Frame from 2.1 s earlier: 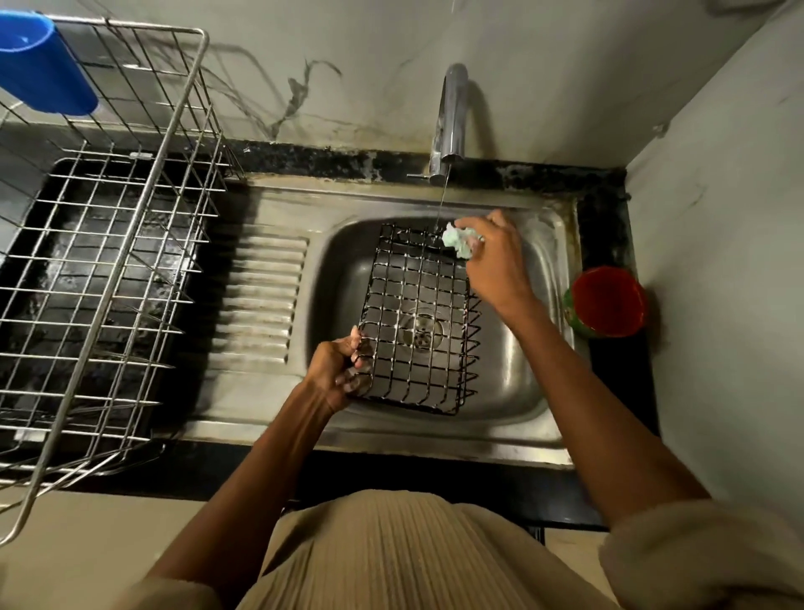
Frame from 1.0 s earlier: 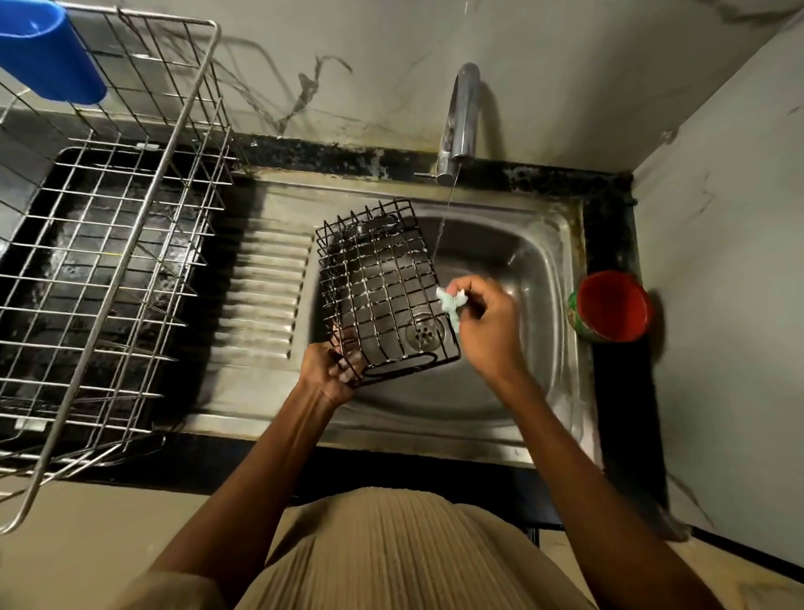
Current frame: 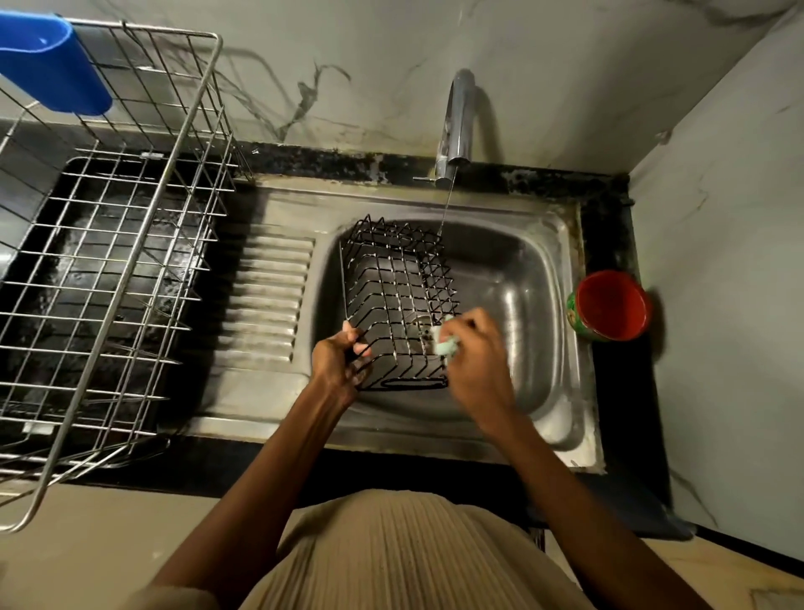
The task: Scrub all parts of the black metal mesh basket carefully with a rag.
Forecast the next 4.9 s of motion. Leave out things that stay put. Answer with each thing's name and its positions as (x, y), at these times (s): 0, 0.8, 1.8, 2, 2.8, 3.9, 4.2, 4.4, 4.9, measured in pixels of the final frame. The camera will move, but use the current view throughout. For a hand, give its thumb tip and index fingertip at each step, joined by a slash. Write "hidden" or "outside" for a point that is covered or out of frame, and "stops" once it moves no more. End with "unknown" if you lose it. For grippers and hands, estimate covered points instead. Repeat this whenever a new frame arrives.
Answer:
black metal mesh basket: (398, 304) (390, 306) (427, 314) (437, 323) (459, 334) (440, 337) (454, 322) (447, 318) (426, 293)
small pale green rag: (443, 342) (403, 269) (479, 247) (412, 276) (384, 278) (428, 255) (418, 253) (389, 255) (356, 268)
left hand: (355, 340)/(354, 338) (419, 341)/(419, 332) (382, 301)/(390, 298) (378, 279)/(396, 295) (398, 286)/(368, 286) (404, 286)/(368, 268) (398, 276)/(375, 262) (390, 273)/(400, 266) (354, 274)/(389, 270)
right hand: (450, 345)/(439, 340) (398, 276)/(413, 272) (467, 257)/(472, 239) (400, 283)/(404, 260) (380, 279)/(396, 272) (442, 260)/(442, 254) (416, 262)/(428, 246) (391, 272)/(390, 251) (361, 280)/(356, 267)

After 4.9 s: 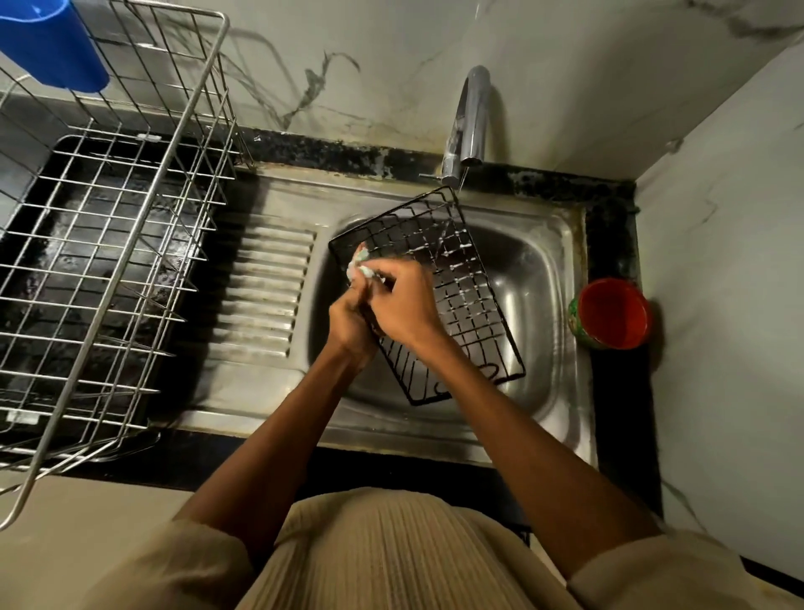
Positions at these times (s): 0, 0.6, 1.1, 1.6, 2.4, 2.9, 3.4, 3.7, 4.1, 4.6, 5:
black metal mesh basket: (430, 294) (401, 276) (389, 256) (403, 266) (410, 283) (406, 294) (407, 303) (411, 310) (410, 311) (409, 301) (410, 299)
small pale green rag: (359, 265) (382, 311) (378, 350) (391, 358) (395, 351) (412, 366) (413, 363) (424, 311) (428, 326) (417, 331) (424, 284)
left hand: (357, 271)/(393, 269) (323, 259)/(356, 258) (314, 238)/(347, 236) (339, 226)/(358, 232) (393, 226)/(362, 230) (394, 229)/(355, 230) (406, 241)/(354, 227) (415, 248)/(370, 234) (411, 253)/(361, 241) (401, 241)/(353, 234) (397, 235)/(355, 237)
right hand: (364, 278)/(360, 264) (404, 330)/(389, 310) (389, 359)/(379, 343) (407, 371)/(391, 357) (428, 354)/(417, 346) (418, 361)/(416, 354) (442, 366)/(431, 360) (436, 301)/(433, 278) (443, 318)/(440, 305) (430, 336)/(427, 326) (422, 327)/(425, 290)

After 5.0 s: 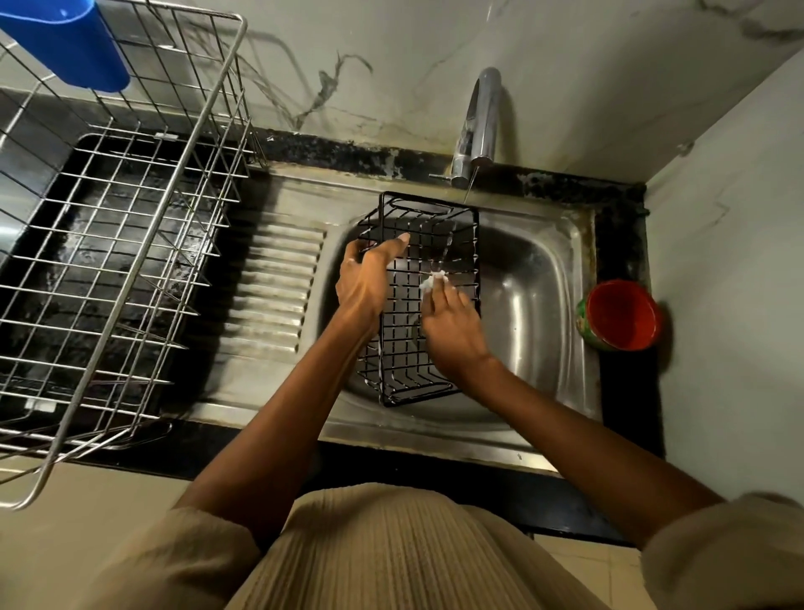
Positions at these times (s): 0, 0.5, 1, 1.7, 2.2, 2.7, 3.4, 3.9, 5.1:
black metal mesh basket: (418, 297) (420, 292) (426, 288) (427, 305) (431, 303) (438, 305) (441, 324) (418, 284) (416, 271)
small pale green rag: (432, 283) (426, 302) (448, 315) (417, 293) (409, 316) (406, 266) (399, 262) (401, 308) (406, 338)
left hand: (407, 233)/(364, 236) (383, 234)/(388, 252) (376, 243)/(389, 257) (382, 243)/(397, 264) (383, 251)/(417, 277) (387, 246)/(413, 269) (388, 256)/(420, 270) (358, 240)/(407, 261) (350, 234)/(377, 247)
right hand: (429, 325)/(433, 288) (432, 324)/(425, 299) (393, 332)/(393, 303) (430, 304)/(424, 270) (420, 338)/(415, 317) (415, 305)/(404, 279) (426, 289)/(409, 256) (435, 316)/(425, 302) (409, 341)/(405, 334)

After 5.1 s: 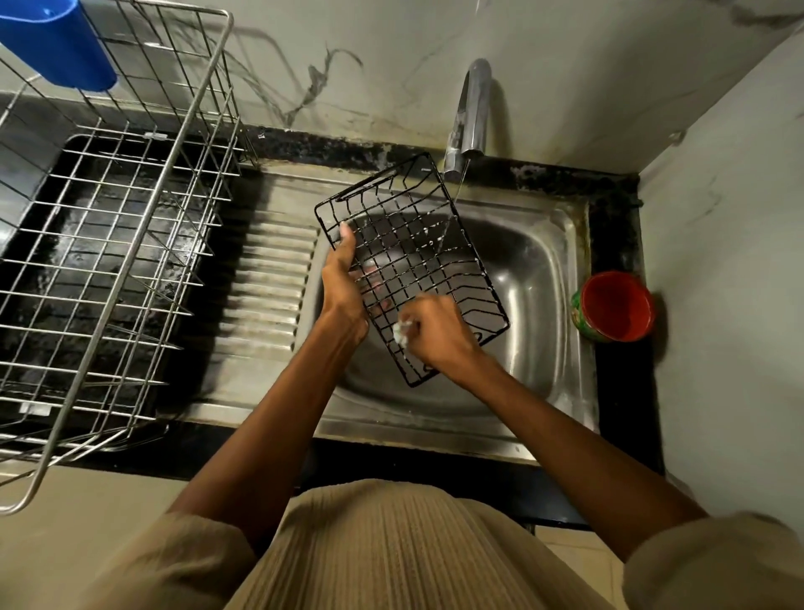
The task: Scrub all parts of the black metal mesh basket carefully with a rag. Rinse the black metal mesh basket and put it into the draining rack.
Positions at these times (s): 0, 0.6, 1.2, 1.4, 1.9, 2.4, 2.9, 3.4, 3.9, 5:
black metal mesh basket: (411, 267) (411, 267) (416, 267) (433, 274) (465, 277) (462, 278) (466, 284) (466, 278) (474, 289) (437, 303)
small pale green rag: (402, 333) (404, 330) (417, 334) (441, 338) (605, 311) (632, 321) (587, 301) (599, 304) (612, 308) hidden
left hand: (343, 230)/(371, 243) (347, 222)/(366, 240) (356, 233)/(378, 253) (384, 233)/(394, 258) (424, 235)/(428, 257) (422, 232)/(423, 253) (428, 238)/(433, 260) (440, 231)/(437, 259) (440, 233)/(451, 256) (422, 267)/(388, 266)
right hand: (405, 336)/(401, 330) (420, 340)/(428, 328) (421, 341)/(428, 336) (445, 342)/(443, 329) (630, 310)/(618, 293) (553, 280)/(556, 262) (586, 303)/(581, 297) (587, 275)/(583, 257) (453, 233)/(444, 235) (451, 209)/(434, 212)

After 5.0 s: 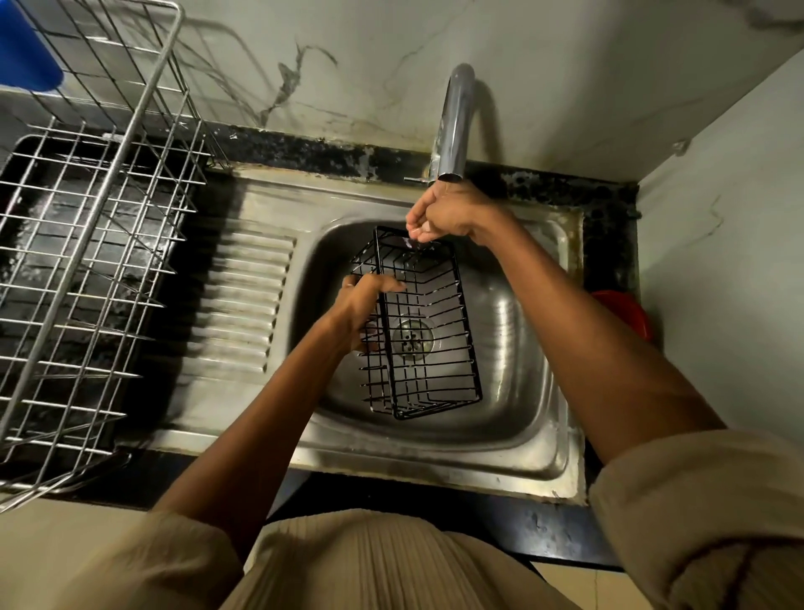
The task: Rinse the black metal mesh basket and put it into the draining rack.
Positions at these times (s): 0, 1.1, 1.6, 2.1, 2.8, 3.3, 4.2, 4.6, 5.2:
black metal mesh basket: (417, 325) (424, 311) (433, 292) (438, 301) (453, 295) (442, 294) (408, 290) (410, 310) (466, 317)
left hand: (400, 288)/(366, 282) (405, 324)/(377, 306) (394, 306)/(375, 277) (404, 262)/(405, 257) (395, 265)/(403, 266) (388, 268)/(381, 269) (337, 302)/(338, 289) (353, 321)/(347, 319) (409, 277)/(415, 284)
right hand: (432, 226)/(414, 227) (407, 217)/(387, 224) (394, 207)/(383, 221) (409, 233)/(382, 212) (411, 232)/(406, 219) (392, 221)/(380, 212) (425, 232)/(438, 222) (398, 249)/(378, 245) (414, 232)/(389, 229)

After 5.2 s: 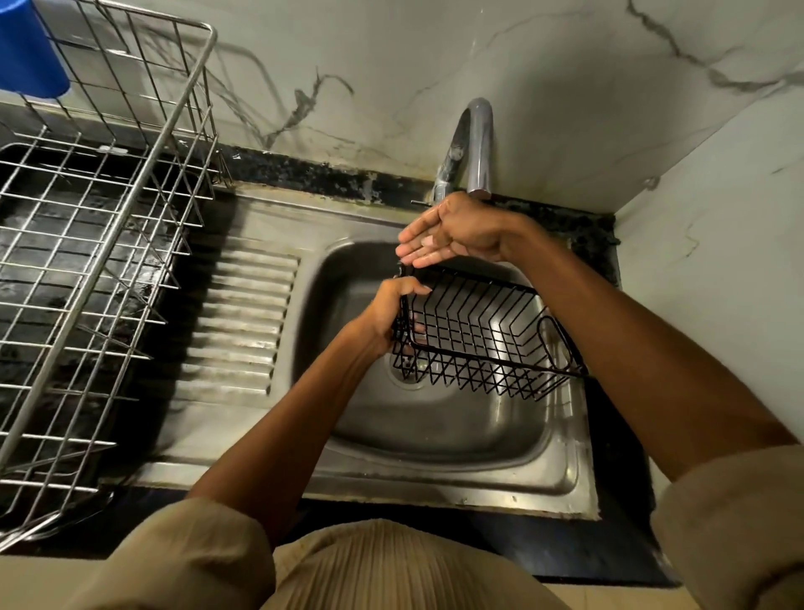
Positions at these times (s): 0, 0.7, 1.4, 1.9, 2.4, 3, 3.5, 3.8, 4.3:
black metal mesh basket: (482, 331) (448, 320) (416, 327) (403, 333) (421, 326) (464, 334) (459, 339) (454, 336) (447, 334)
left hand: (427, 292)/(430, 300) (385, 291)/(391, 300) (351, 327)/(353, 330) (353, 366)/(355, 359) (376, 383)/(379, 366) (427, 324)/(421, 313) (422, 312)/(428, 316) (410, 311)/(418, 315) (402, 315)/(412, 318)
right hand: (432, 249)/(406, 246) (444, 249)/(421, 249) (449, 246)/(440, 246) (443, 246)/(433, 248) (423, 246)/(423, 248) (406, 247)/(401, 249) (440, 228)/(417, 222) (443, 244)/(417, 236) (429, 235)/(417, 238)

